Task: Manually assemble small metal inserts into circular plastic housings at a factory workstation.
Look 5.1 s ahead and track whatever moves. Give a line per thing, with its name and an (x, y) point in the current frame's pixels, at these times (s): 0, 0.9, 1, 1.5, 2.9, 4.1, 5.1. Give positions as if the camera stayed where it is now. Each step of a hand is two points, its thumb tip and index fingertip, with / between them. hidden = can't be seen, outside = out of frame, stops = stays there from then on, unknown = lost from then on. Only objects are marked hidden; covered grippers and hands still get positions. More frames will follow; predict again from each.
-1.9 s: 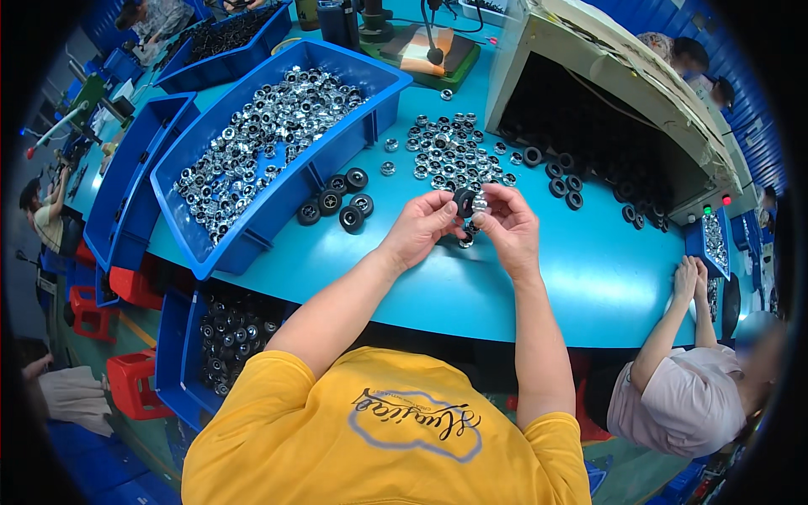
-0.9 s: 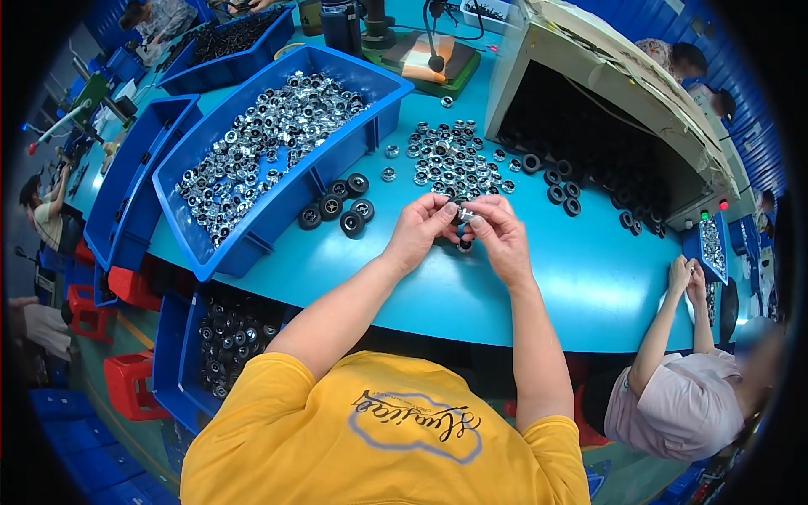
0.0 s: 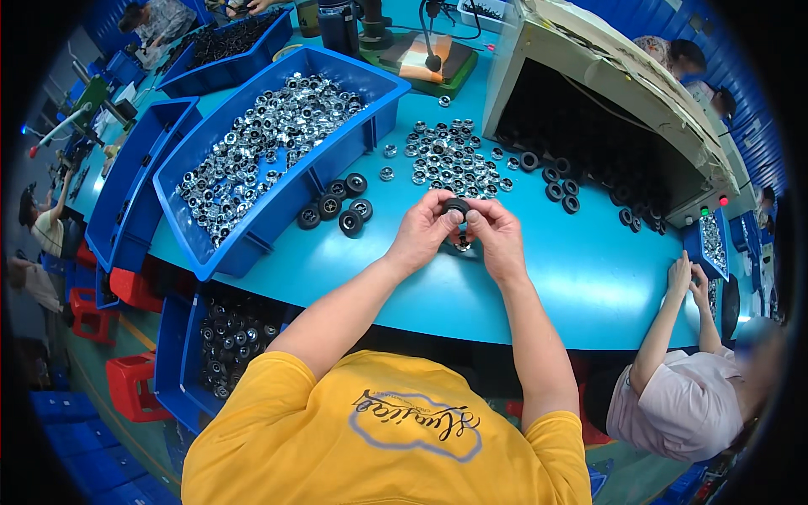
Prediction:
left hand: (462, 214)/(461, 204) (462, 214)/(459, 198) (461, 215)/(457, 200) (454, 212)/(458, 200) (466, 234)/(470, 199) (461, 220)/(469, 197) (465, 232)/(468, 195)

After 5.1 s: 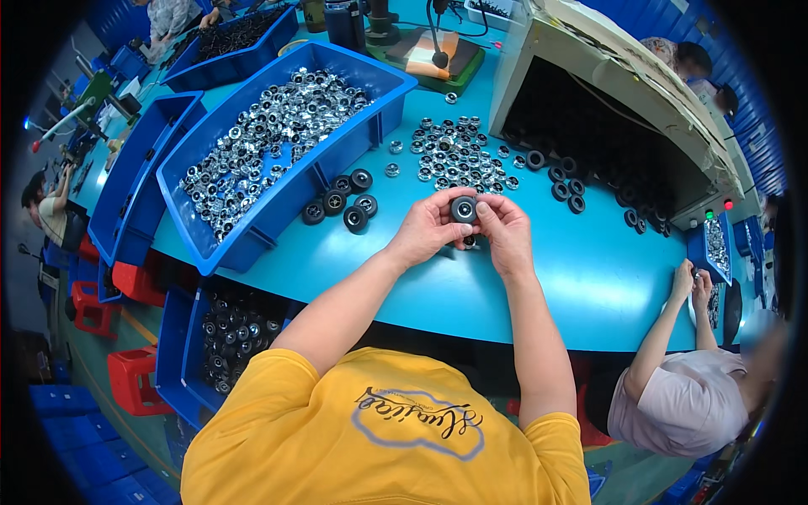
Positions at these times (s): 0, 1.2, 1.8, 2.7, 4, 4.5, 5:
bunch of assembled black wheels: (342, 202) (344, 205) (335, 209) (257, 308) (252, 340) hidden hidden
black rubber tire: (577, 205) (577, 205) (577, 205) (577, 205) (577, 205) (577, 201) (459, 193)
left hand: (470, 230)/(474, 193) (344, 240)/(330, 199) (341, 238)/(322, 203) (262, 316)/(251, 293) (259, 345)/(249, 332) (472, 249)/(481, 241) (451, 188)/(465, 189)
right hand: (480, 206)/(476, 199) (358, 244)/(352, 164) (352, 233)/(350, 186) (276, 314)/(258, 285) (489, 256)/(488, 243) (578, 214)/(582, 203) (469, 210)/(468, 193)

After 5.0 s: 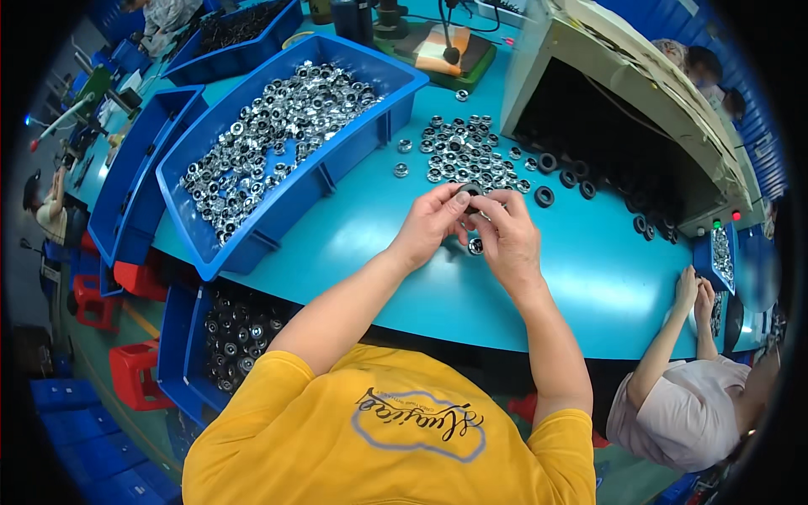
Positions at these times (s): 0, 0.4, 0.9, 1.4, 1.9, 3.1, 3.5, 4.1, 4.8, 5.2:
black rubber tire: (470, 198) (461, 192) (460, 191) (459, 198) (459, 208) (464, 207) (464, 208) stops
chrome hub insert: (476, 246) (475, 245) (492, 218) (491, 214) (493, 215) (492, 212) (490, 213) (482, 211) (478, 221) (472, 218)
left hand: (462, 192)/(476, 193) (447, 185)/(461, 196) (445, 185)/(459, 197) (460, 202)/(461, 194) (471, 227)/(470, 194) (471, 228)/(467, 192) (470, 228)/(467, 193) (469, 230)/(473, 201) (479, 235)/(483, 196) (477, 222)/(481, 199)
right hand: (480, 216)/(479, 199) (479, 248)/(487, 227) (488, 229)/(493, 213) (482, 226)/(488, 205) (483, 226)/(488, 204) (488, 223)/(497, 203) (485, 225)/(495, 205) (478, 223)/(484, 206) (475, 230)/(485, 218) (471, 229)/(481, 212)

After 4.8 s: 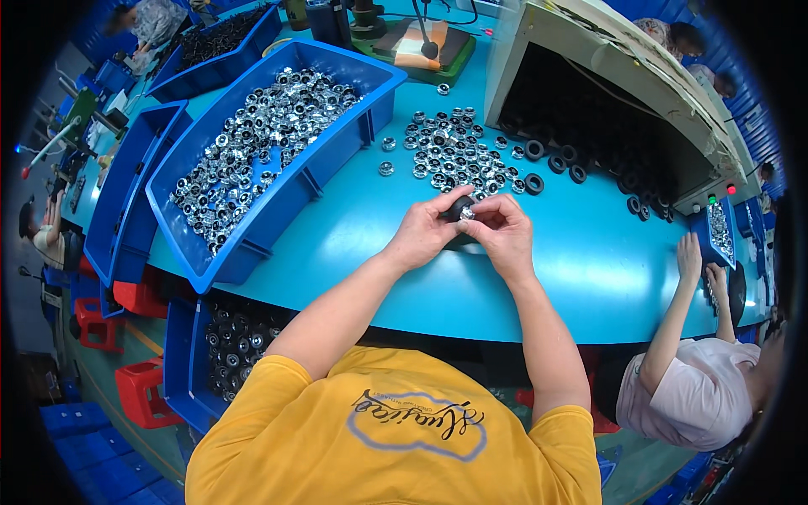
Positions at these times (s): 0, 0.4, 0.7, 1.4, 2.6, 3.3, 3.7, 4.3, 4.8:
left hand: (469, 228)/(471, 188) (467, 215)/(469, 191) (462, 214)/(469, 196) (469, 221)/(476, 205) (468, 235)/(480, 198) (469, 229)/(484, 198) (470, 229)/(483, 199) (458, 205)/(471, 201) (472, 232)/(481, 201)
right hand: (465, 223)/(474, 210) (460, 222)/(470, 204) (466, 214)/(468, 192) (470, 210)/(467, 210) (469, 211)/(464, 208) (467, 208)/(469, 199) (468, 205)/(470, 197) (469, 211)/(466, 201) (469, 212)/(475, 202)

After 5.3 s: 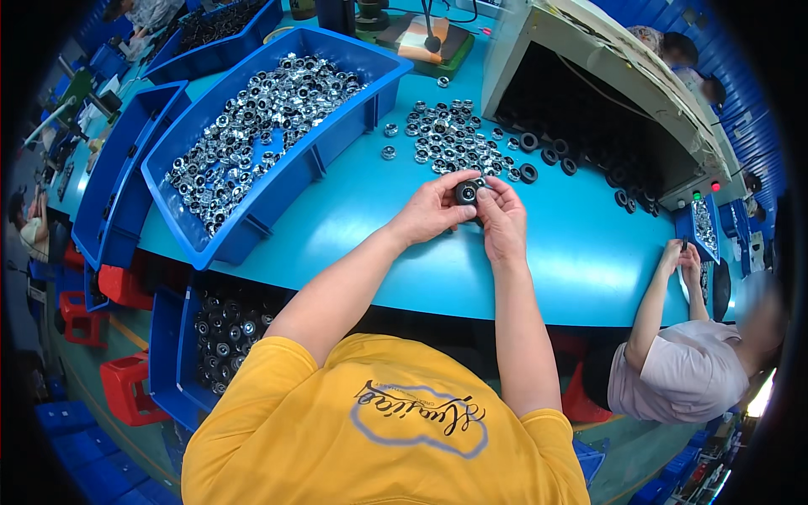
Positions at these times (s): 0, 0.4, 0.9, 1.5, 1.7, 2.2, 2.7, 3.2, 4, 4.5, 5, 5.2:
black rubber tire: (467, 193) (459, 194) (467, 192) (469, 187) (464, 188) (468, 188) (463, 179) (388, 171) (371, 171) stops
chrome hub insert: (467, 193) (467, 193) (467, 192) (470, 188) (464, 191) (468, 189) (464, 178) (428, 174) (371, 170) stops
black rubber tire: (528, 173) (528, 173) (528, 173) (528, 173) (528, 173) (528, 173) (528, 173) (528, 172) (461, 166) (464, 165) (458, 171) (461, 182)
chrome hub insert: (514, 174) (514, 174) (514, 174) (514, 174) (514, 174) (514, 174) (514, 174) (514, 174) (514, 173) (515, 172) (499, 166) (484, 171)
left hand: (470, 208)/(479, 181) (454, 189)/(465, 178) (473, 208)/(474, 181) (466, 192)/(470, 175) (462, 194)/(466, 175) (468, 203)/(471, 169) (467, 197)/(466, 167) (395, 183)/(378, 156) (454, 170)/(465, 173) (456, 167)/(468, 172) (464, 187)/(461, 174) (470, 198)/(457, 175)
right hand: (480, 191)/(483, 181) (464, 195)/(474, 180) (479, 189)/(477, 181) (478, 190)/(476, 184) (472, 192)/(474, 186) (472, 193)/(475, 181) (529, 186)/(539, 168) (519, 184)/(538, 165) (513, 181)/(520, 164) (507, 178)/(517, 165) (494, 175)/(493, 156) (482, 179)/(484, 161)

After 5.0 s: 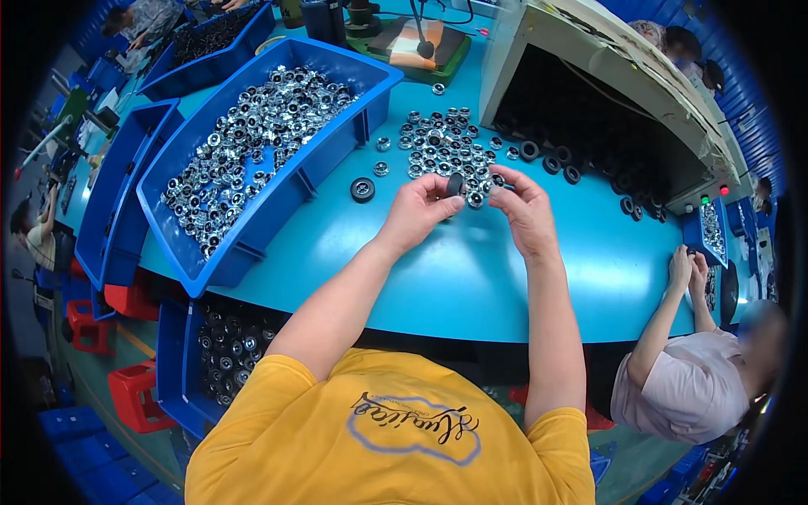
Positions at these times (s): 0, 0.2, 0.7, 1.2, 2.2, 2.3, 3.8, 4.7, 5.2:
black rubber tire: (454, 188) (457, 200) (449, 198) (447, 193) (449, 194) (449, 194) (450, 192) (436, 186) (436, 189)
chrome hub insert: (497, 181) (482, 186) (477, 192) (477, 192) (462, 201) (462, 201) (462, 203) (484, 193) (480, 195)
left hand: (461, 204)/(458, 190) (467, 216)/(454, 192) (464, 216)/(455, 185) (462, 213)/(457, 180) (458, 210)/(456, 174) (459, 210)/(457, 174) (462, 212)/(461, 173) (414, 164)/(452, 175) (417, 163)/(455, 177)
right hand: (493, 191)/(492, 171) (479, 196)/(482, 175) (475, 202)/(478, 180) (474, 204)/(477, 181) (456, 211)/(465, 190) (456, 211)/(465, 190) (455, 215)/(466, 195) (480, 197)/(488, 183) (476, 199)/(483, 184)

